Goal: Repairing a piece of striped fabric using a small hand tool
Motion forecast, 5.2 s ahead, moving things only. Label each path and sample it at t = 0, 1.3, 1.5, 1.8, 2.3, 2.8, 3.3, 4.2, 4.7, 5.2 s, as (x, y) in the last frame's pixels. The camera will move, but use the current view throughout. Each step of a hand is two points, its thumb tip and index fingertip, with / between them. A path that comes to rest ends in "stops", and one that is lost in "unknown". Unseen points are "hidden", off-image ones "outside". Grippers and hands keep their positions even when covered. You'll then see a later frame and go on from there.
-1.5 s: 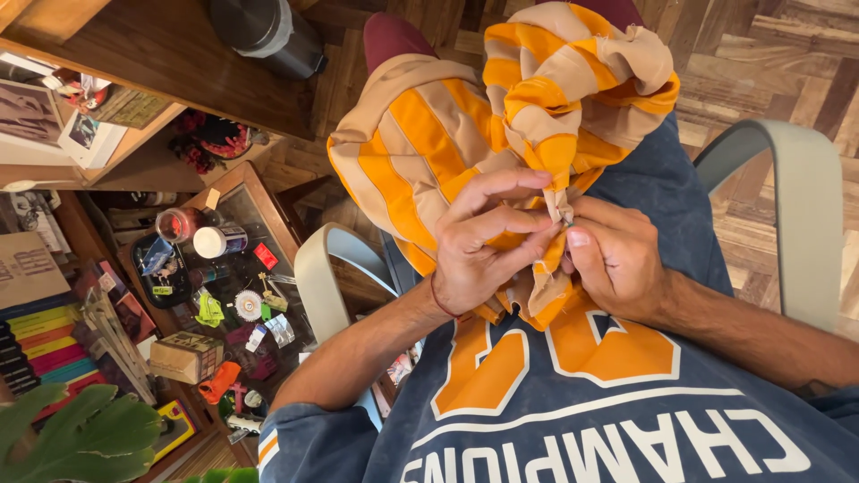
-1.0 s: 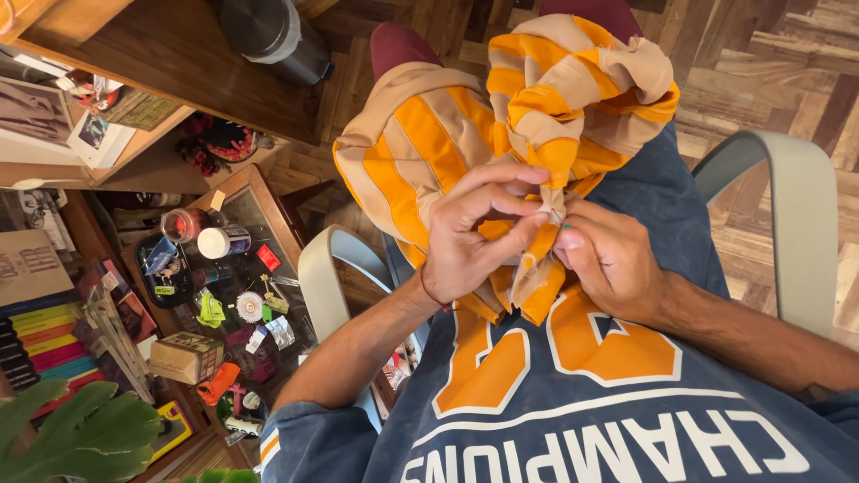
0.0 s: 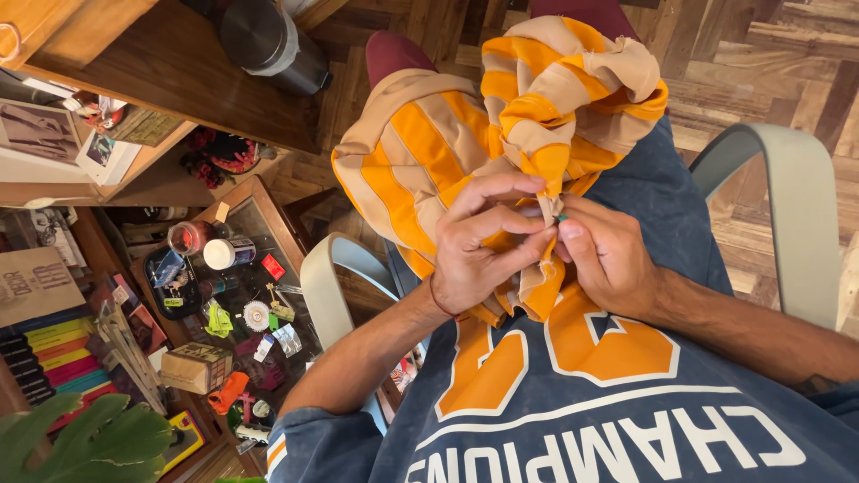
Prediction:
orange and beige striped fabric: (514, 148) (512, 151) (511, 151) (510, 153) (502, 149) stops
green-handled seam ripper: (562, 217) (628, 134) (639, 163) (642, 146) (563, 233) (557, 231) (556, 222) (637, 139) (611, 187) (617, 148)
left hand: (552, 230)/(544, 222) (535, 217)/(530, 213) (545, 221)/(531, 214) (543, 227)/(543, 218) (535, 212)/(524, 210) (536, 213)/(524, 213) (541, 215)/(534, 220) (533, 211)/(528, 204) (530, 208)/(524, 218) (535, 211)/(537, 214)
right hand: (573, 213)/(566, 255) (562, 206)/(616, 180) (556, 207)/(625, 199) (563, 208)/(629, 188) (553, 236)/(560, 253) (546, 233)/(562, 249) (548, 225)/(561, 246) (560, 195)/(628, 184) (539, 219)/(608, 217) (553, 207)/(616, 186)

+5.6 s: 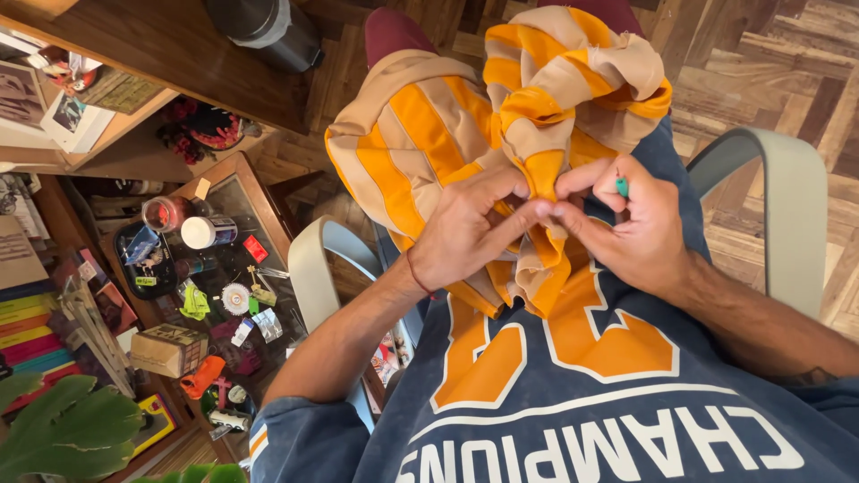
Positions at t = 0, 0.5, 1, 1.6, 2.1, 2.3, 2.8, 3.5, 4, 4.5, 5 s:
green-handled seam ripper: (621, 185) (621, 131) (574, 227) (569, 223) (566, 213) (563, 209) (561, 214) (558, 213) (576, 195) (645, 132) (648, 160)
left hand: (545, 206)/(530, 206) (541, 210)/(539, 214) (537, 206)/(533, 209) (541, 208)/(534, 213) (533, 209)/(531, 211) (523, 208)/(517, 210) (531, 203)/(522, 203) (532, 201)/(522, 203) (544, 212)/(539, 214) (535, 213)/(533, 222) (544, 211)/(533, 209)
right hand: (545, 202)/(613, 216) (563, 197)/(618, 178) (576, 227)/(592, 261) (569, 225)/(577, 266) (570, 217)/(574, 263) (569, 207)/(590, 261) (565, 216)/(572, 259) (567, 214)/(572, 256) (585, 193)/(580, 241) (567, 196)/(629, 179) (559, 205)/(631, 196)

